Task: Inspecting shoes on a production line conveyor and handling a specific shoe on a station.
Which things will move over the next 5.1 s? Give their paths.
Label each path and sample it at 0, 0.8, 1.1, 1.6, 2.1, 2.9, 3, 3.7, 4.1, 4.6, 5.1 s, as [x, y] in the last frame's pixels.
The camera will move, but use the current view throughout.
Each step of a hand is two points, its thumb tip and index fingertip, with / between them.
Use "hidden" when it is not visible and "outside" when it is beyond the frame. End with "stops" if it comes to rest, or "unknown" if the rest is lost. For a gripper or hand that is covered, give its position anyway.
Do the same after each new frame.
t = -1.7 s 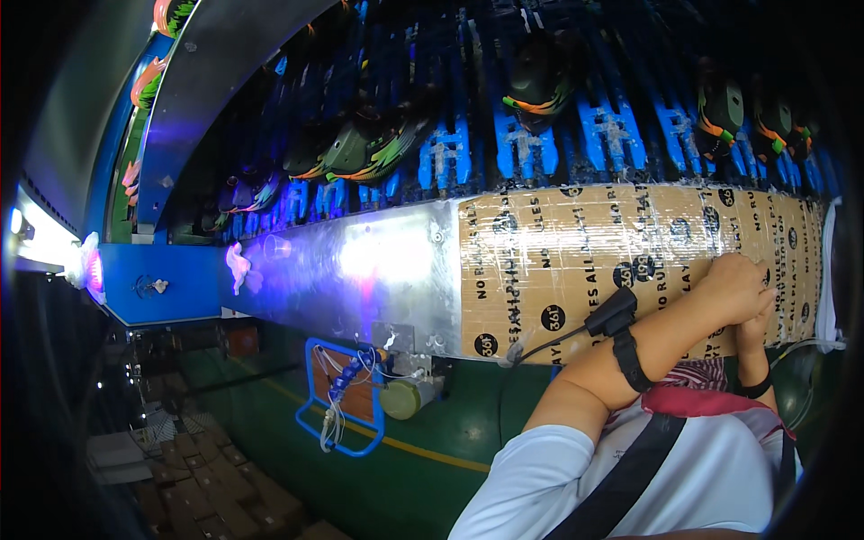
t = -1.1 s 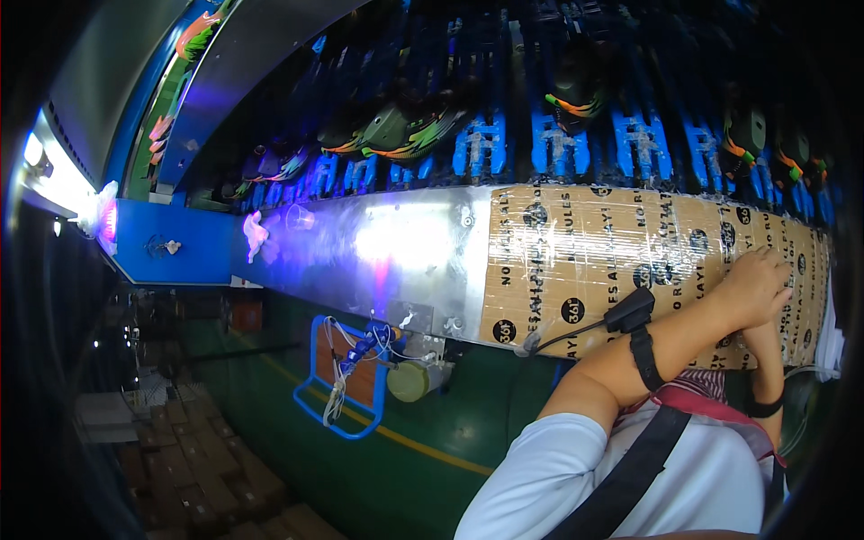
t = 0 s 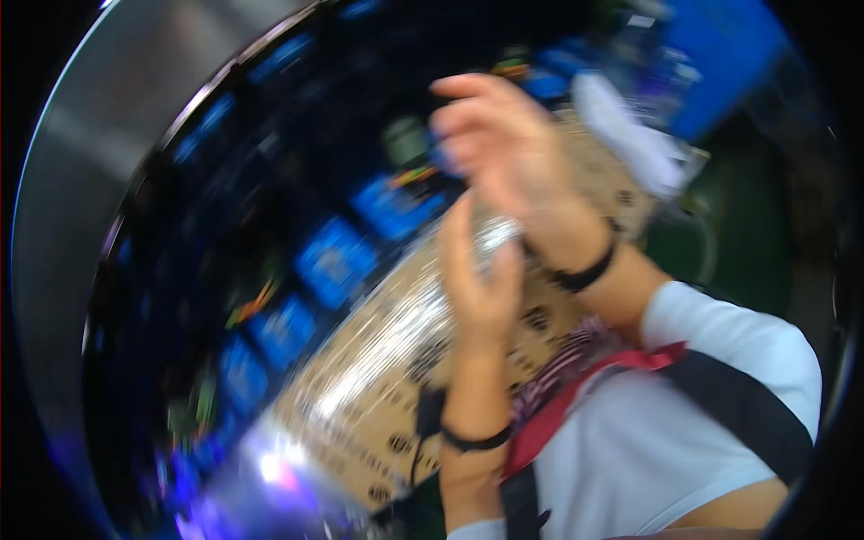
left hand: [514, 246]/[467, 204] [558, 283]/[555, 260] [574, 271]/[569, 256] [535, 267]/[542, 243] [578, 273]/[570, 246] [563, 250]/[550, 252] [554, 248]/[540, 251] [558, 243]/[548, 239] [552, 237]/[541, 234] [522, 237]/[520, 233] [406, 284]/[378, 272]
right hand: [471, 106]/[446, 91] [525, 98]/[517, 89] [534, 103]/[524, 90] [472, 82]/[457, 80] [452, 131]/[436, 127] [474, 117]/[456, 112] [465, 137]/[448, 131] [432, 267]/[424, 273] [426, 271]/[417, 276] [416, 270]/[406, 266] [401, 278]/[389, 262]

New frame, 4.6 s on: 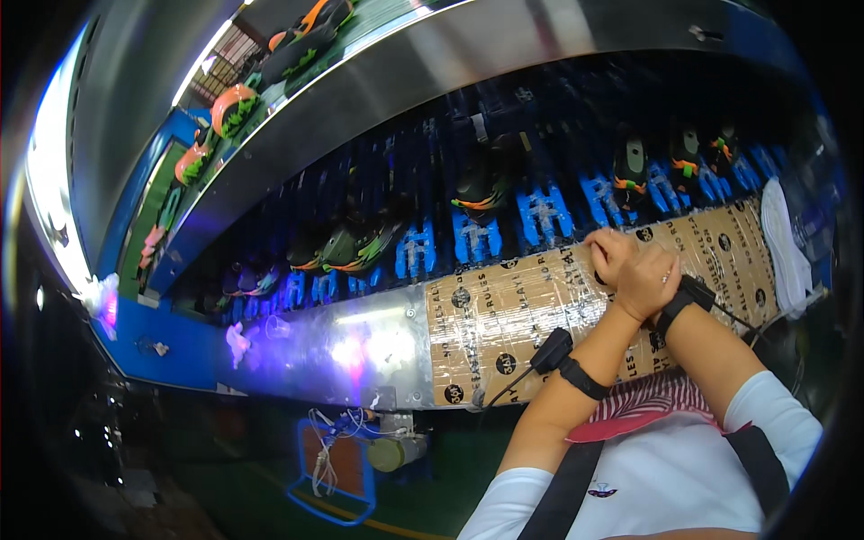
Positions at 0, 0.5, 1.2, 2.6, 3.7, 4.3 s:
left hand: [676, 261]/[676, 258] [582, 257]/[567, 238] [573, 258]/[558, 237] [593, 266]/[580, 235] [603, 257]/[595, 223] [591, 263]/[576, 232]
right hand: [595, 249]/[591, 243] [581, 252]/[578, 236] [597, 267]/[589, 248] [548, 249]/[561, 238] [581, 229]/[584, 233] [655, 268]/[650, 271]

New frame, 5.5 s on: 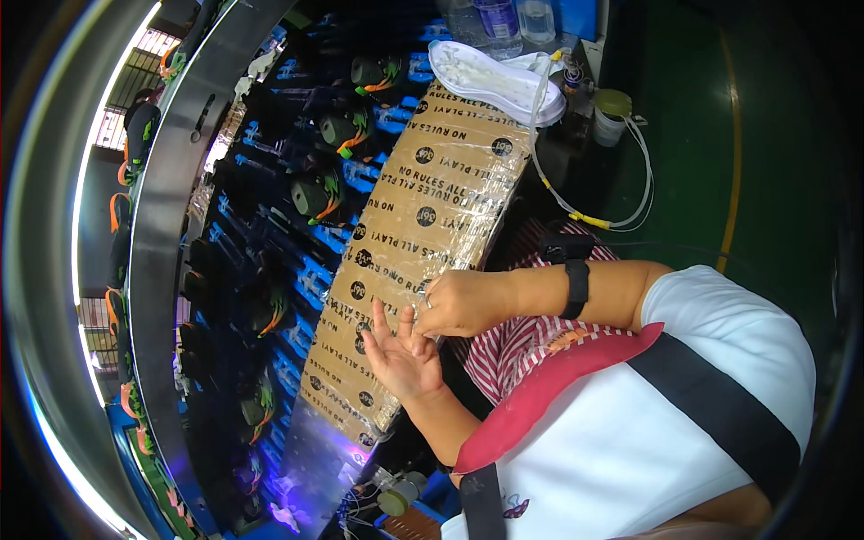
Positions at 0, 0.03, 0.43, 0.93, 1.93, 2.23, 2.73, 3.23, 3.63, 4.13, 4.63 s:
left hand: [362, 334]/[377, 300] [362, 334]/[377, 300] [368, 333]/[385, 303] [370, 334]/[386, 303] [374, 334]/[389, 304] [375, 334]/[391, 305] [368, 339]/[382, 312] [361, 348]/[372, 315] [367, 342]/[380, 314] [374, 340]/[391, 316] [380, 339]/[397, 313]

